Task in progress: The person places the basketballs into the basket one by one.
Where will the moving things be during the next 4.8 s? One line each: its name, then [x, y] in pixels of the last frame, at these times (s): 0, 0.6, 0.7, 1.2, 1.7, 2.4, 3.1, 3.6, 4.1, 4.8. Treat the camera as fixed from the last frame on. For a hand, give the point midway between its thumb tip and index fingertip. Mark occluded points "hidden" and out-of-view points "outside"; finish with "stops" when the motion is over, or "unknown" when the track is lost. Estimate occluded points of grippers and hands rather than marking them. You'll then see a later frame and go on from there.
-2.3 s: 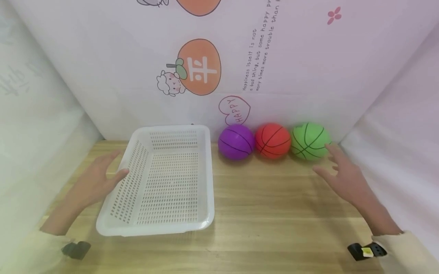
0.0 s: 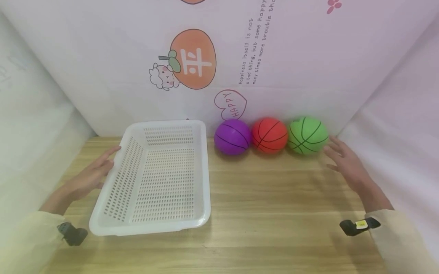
right hand: [333, 141] [333, 142] [333, 142] [338, 141] [340, 140] [338, 135] [326, 130] [320, 128] [320, 127] [330, 128]

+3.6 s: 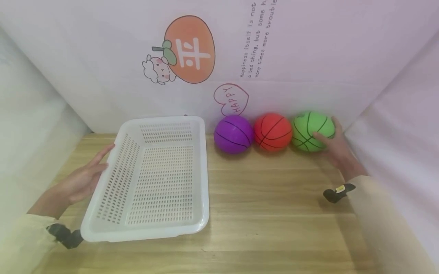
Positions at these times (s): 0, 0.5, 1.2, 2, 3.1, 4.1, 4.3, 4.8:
green basketball: [313, 131] [314, 131] [324, 132] [331, 136] [332, 140] [319, 143] [316, 143] [307, 146]
right hand: [328, 125] [327, 124] [339, 125] [346, 129] [349, 132] [333, 136] [331, 136] [320, 139]

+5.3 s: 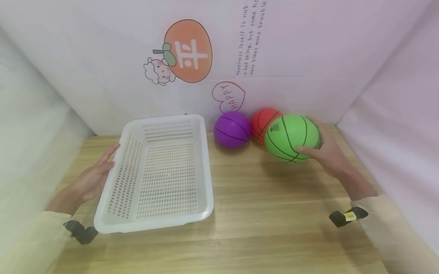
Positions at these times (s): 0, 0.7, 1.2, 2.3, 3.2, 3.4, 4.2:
green basketball: [293, 138] [284, 139] [276, 140] [258, 140] [238, 142] [233, 145] [216, 150]
right hand: [306, 130] [297, 132] [291, 133] [274, 133] [254, 135] [248, 136] [229, 141]

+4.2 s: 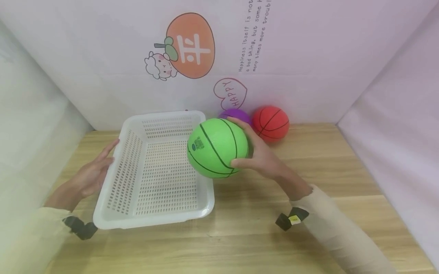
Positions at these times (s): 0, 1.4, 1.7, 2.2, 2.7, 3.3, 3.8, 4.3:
green basketball: [218, 148] [193, 160] [187, 160] [178, 165] [173, 168] [172, 172] [169, 177] [169, 184]
right hand: [232, 139] [203, 151] [196, 152] [184, 162] [177, 169] [175, 174] [172, 180] [172, 189]

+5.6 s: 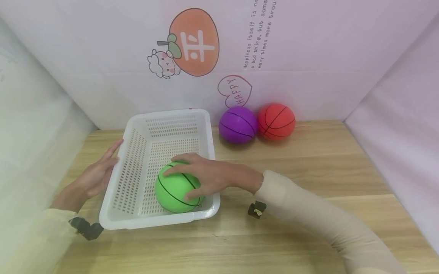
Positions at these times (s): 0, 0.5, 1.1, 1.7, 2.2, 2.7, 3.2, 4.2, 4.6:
right hand: [178, 188] [182, 185] [187, 173] [195, 164] [207, 156] [219, 151] [230, 145] [253, 135] [259, 133]

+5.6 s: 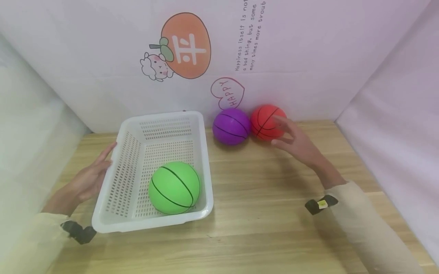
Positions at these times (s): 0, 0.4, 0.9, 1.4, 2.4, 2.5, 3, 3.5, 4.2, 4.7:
right hand: [276, 129] [284, 129] [292, 130] [300, 130] [297, 123] [298, 123] [294, 120] [294, 118] [287, 116] [279, 115]

